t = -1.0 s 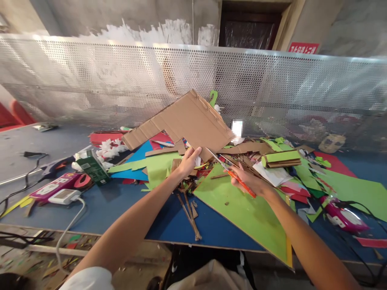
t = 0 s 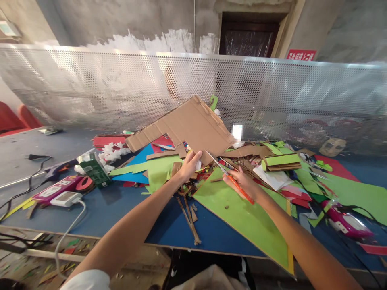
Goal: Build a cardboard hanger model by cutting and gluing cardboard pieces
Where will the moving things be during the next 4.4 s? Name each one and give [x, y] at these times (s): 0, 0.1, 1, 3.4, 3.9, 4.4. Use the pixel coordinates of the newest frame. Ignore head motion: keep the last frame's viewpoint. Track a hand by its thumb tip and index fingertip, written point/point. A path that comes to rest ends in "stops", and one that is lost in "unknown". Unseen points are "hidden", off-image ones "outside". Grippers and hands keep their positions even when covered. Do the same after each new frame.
large notched cardboard sheet: [190, 128] [191, 128] [194, 126] [194, 129] [199, 130] [198, 130]

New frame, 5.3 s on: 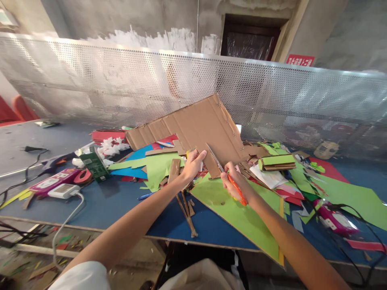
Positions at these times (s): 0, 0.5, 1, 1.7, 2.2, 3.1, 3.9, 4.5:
large notched cardboard sheet: [200, 129] [200, 131] [200, 133] [196, 137] [212, 147] [202, 145] [203, 147] [200, 147]
orange and yellow scissors: [226, 174] [227, 175] [229, 171] [239, 161] [269, 154] [237, 169] [237, 170] [233, 171]
right hand: [220, 172]/[225, 176] [221, 171]/[226, 175] [220, 168]/[226, 173] [229, 163]/[236, 158] [261, 151]/[266, 148] [234, 165]/[229, 171] [230, 165]/[234, 176] [229, 163]/[231, 176]

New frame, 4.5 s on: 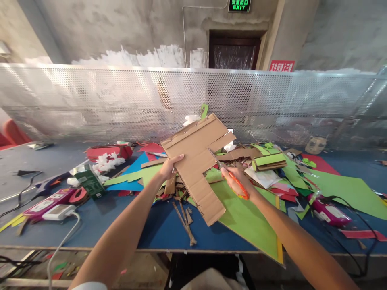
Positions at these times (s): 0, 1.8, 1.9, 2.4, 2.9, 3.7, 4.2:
large notched cardboard sheet: [193, 155] [157, 162] [158, 165] [158, 159] [161, 158] [165, 157] [162, 160]
orange and yellow scissors: [227, 174] [228, 194] stops
small cardboard strip: [170, 185] [170, 185] [170, 185] [170, 185] [171, 184] [219, 165] [210, 178]
left hand: [185, 157]/[184, 159] [156, 152]/[162, 156] [158, 153]/[162, 156] [154, 150]/[160, 152] [155, 146]/[161, 149] [157, 148]/[162, 150] [157, 149]/[162, 151]
right hand: [221, 167]/[225, 180] [232, 167]/[227, 161] [231, 168]/[227, 162] [228, 162]/[226, 156] [161, 185]/[165, 170] [213, 169]/[214, 171] [210, 179]/[210, 170]

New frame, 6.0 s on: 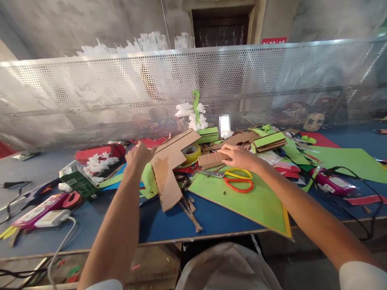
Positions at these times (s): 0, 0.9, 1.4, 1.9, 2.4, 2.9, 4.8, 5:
large notched cardboard sheet: [167, 160] [167, 160] [167, 160] [167, 160] [167, 160] [167, 160] [170, 150] [170, 150]
small cardboard strip: [212, 160] [213, 148] [212, 149] [212, 148] [212, 150] [193, 170] [192, 179] [192, 179]
left hand: [162, 148]/[153, 147] [202, 154]/[198, 161] [203, 154]/[196, 160] [201, 153]/[198, 158] [202, 154]/[199, 156] [187, 169]/[173, 171] [157, 142]/[155, 144] unknown
right hand: [223, 161]/[216, 153] [223, 153]/[220, 141] [225, 146]/[220, 139] [226, 146]/[222, 141] [224, 147]/[222, 143] [224, 157]/[224, 154] [218, 167]/[218, 164] [218, 166]/[218, 163]

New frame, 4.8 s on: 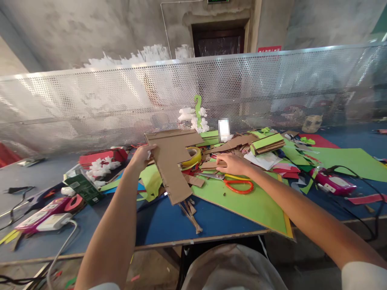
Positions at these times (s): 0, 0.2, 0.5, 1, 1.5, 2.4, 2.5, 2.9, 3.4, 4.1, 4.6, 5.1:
large notched cardboard sheet: [170, 153] [170, 153] [170, 154] [171, 155] [166, 139] [169, 136] [167, 137] [166, 139] [166, 137] [174, 138] [171, 132] [167, 133]
small cardboard strip: [210, 165] [210, 166] [217, 154] [205, 154] [205, 145] [203, 157] [204, 157] [204, 154] [203, 153] [200, 151] [201, 150] [206, 151]
right hand: [218, 169]/[218, 166] [218, 168]/[217, 165] [227, 158]/[223, 153] [216, 166]/[209, 155] [220, 154]/[208, 146] [212, 155]/[212, 151] [211, 157]/[211, 150] [211, 155]/[210, 154] [213, 150]/[211, 154] [215, 157]/[214, 164] [216, 161]/[216, 167] [213, 154]/[217, 153]

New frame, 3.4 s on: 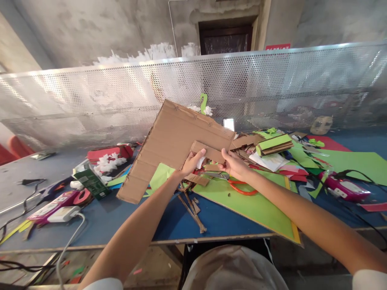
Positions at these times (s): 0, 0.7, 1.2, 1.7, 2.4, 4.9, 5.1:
large notched cardboard sheet: [172, 135] [179, 136] [177, 130] [174, 131] [172, 137] hidden [181, 128]
left hand: [204, 150]/[202, 161] [201, 144]/[197, 152] [202, 146]/[199, 154] [212, 148]/[203, 165] [215, 150]/[207, 162] unknown
right hand: [219, 149]/[216, 154] [222, 156]/[219, 163] [222, 160]/[221, 167] [219, 153]/[222, 152] [217, 153]/[222, 152] unknown

